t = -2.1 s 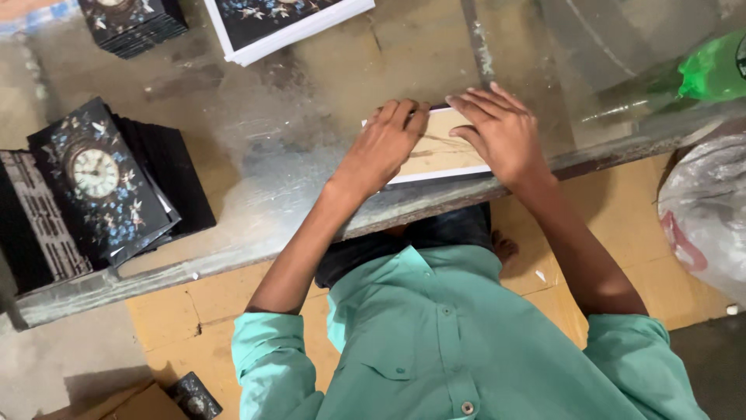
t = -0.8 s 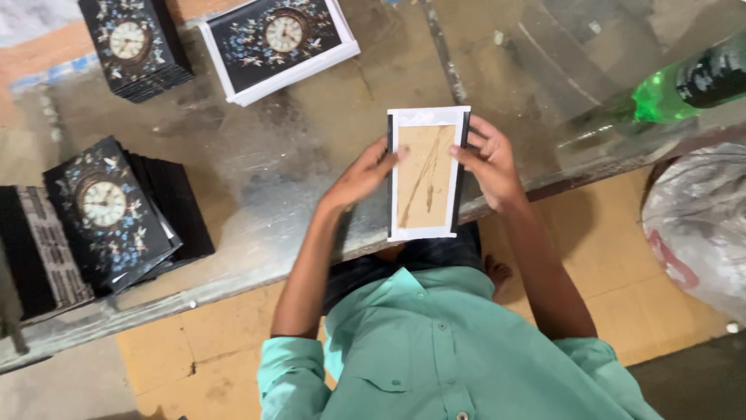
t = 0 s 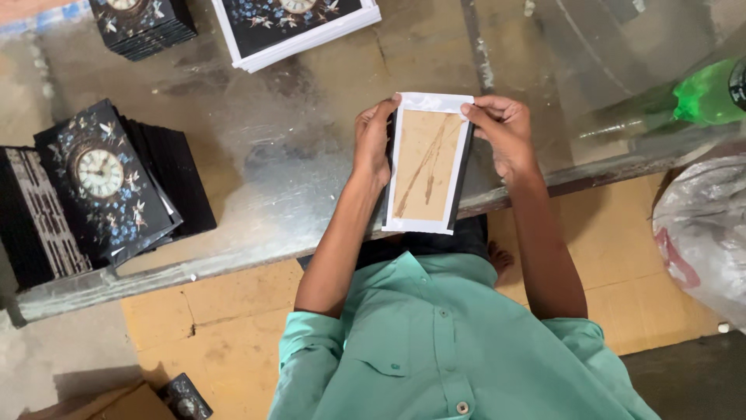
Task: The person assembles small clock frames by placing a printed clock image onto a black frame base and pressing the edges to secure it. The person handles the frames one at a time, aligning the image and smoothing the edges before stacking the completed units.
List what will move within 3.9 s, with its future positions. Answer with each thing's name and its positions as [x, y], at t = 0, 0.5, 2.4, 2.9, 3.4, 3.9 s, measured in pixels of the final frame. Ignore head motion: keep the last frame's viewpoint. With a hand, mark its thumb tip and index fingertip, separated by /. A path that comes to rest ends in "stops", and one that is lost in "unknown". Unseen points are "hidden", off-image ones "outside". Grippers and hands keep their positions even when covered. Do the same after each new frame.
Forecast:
tan board wrapped in black-and-white clock print paper: [427, 166] [416, 182] [419, 188] [457, 151] [436, 172] [436, 175]
left hand: [396, 97]/[409, 109] [401, 119]/[407, 108] [450, 120]/[433, 113] [418, 186]/[432, 159] [392, 127]/[416, 130] [380, 121]/[407, 133]
right hand: [466, 107]/[466, 105] [451, 134]/[452, 121] [412, 228]/[481, 146] [495, 137]/[502, 104] [491, 120]/[476, 126] [485, 122]/[480, 122]

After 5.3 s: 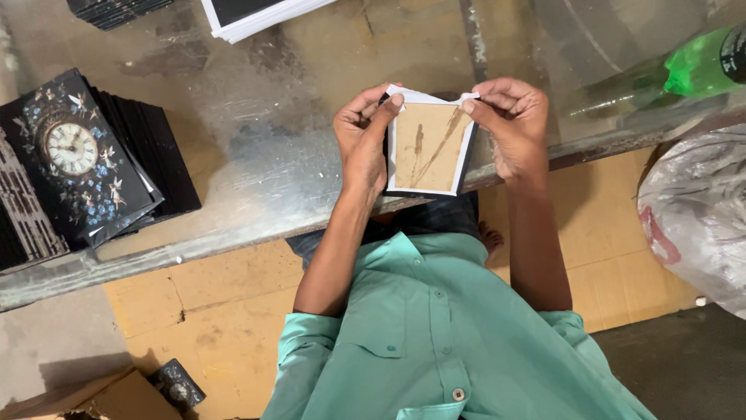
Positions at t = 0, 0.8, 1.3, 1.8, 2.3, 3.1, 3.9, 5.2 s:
tan board wrapped in black-and-white clock print paper: [428, 146] [420, 152] [418, 151] [419, 151] [416, 148] [402, 169] [401, 171] [26, 87]
left hand: [398, 98]/[396, 86] [396, 96]/[396, 85] [393, 94]/[393, 83] [392, 93]/[393, 82] [389, 102]/[391, 88] [392, 149]/[399, 129] [452, 92]/[475, 44] outside
right hand: [467, 105]/[476, 92] [463, 109]/[457, 102] [471, 92]/[464, 95] [466, 102]/[463, 91] [448, 98]/[449, 83] [418, 167]/[411, 109] [412, 162]/[468, 95] [436, 164]/[514, 133]

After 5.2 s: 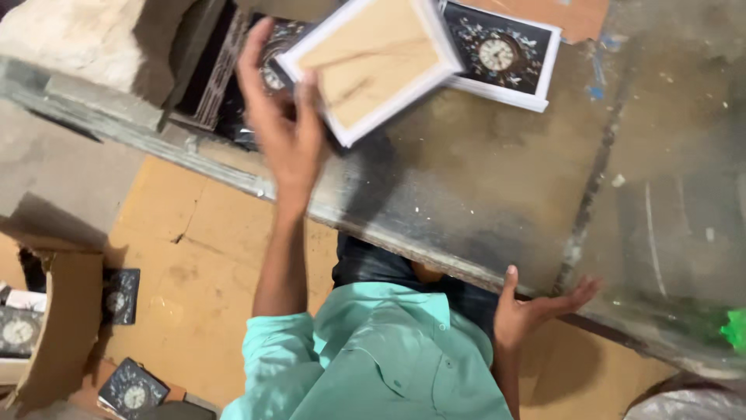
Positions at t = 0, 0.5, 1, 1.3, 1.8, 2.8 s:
tan board wrapped in black-and-white clock print paper: [371, 63] [268, 110] [264, 101] stops
left hand: [305, 66]/[258, 22] [320, 151]/[282, 107] [308, 145]/[280, 102] [335, 135]/[300, 103] [518, 95]/[521, 81] [519, 84]/[511, 76]
right hand: [509, 267]/[590, 279] [524, 273]/[571, 268] [528, 270]/[567, 261] [527, 270]/[562, 256] [534, 248]/[566, 229] [528, 213]/[542, 194]

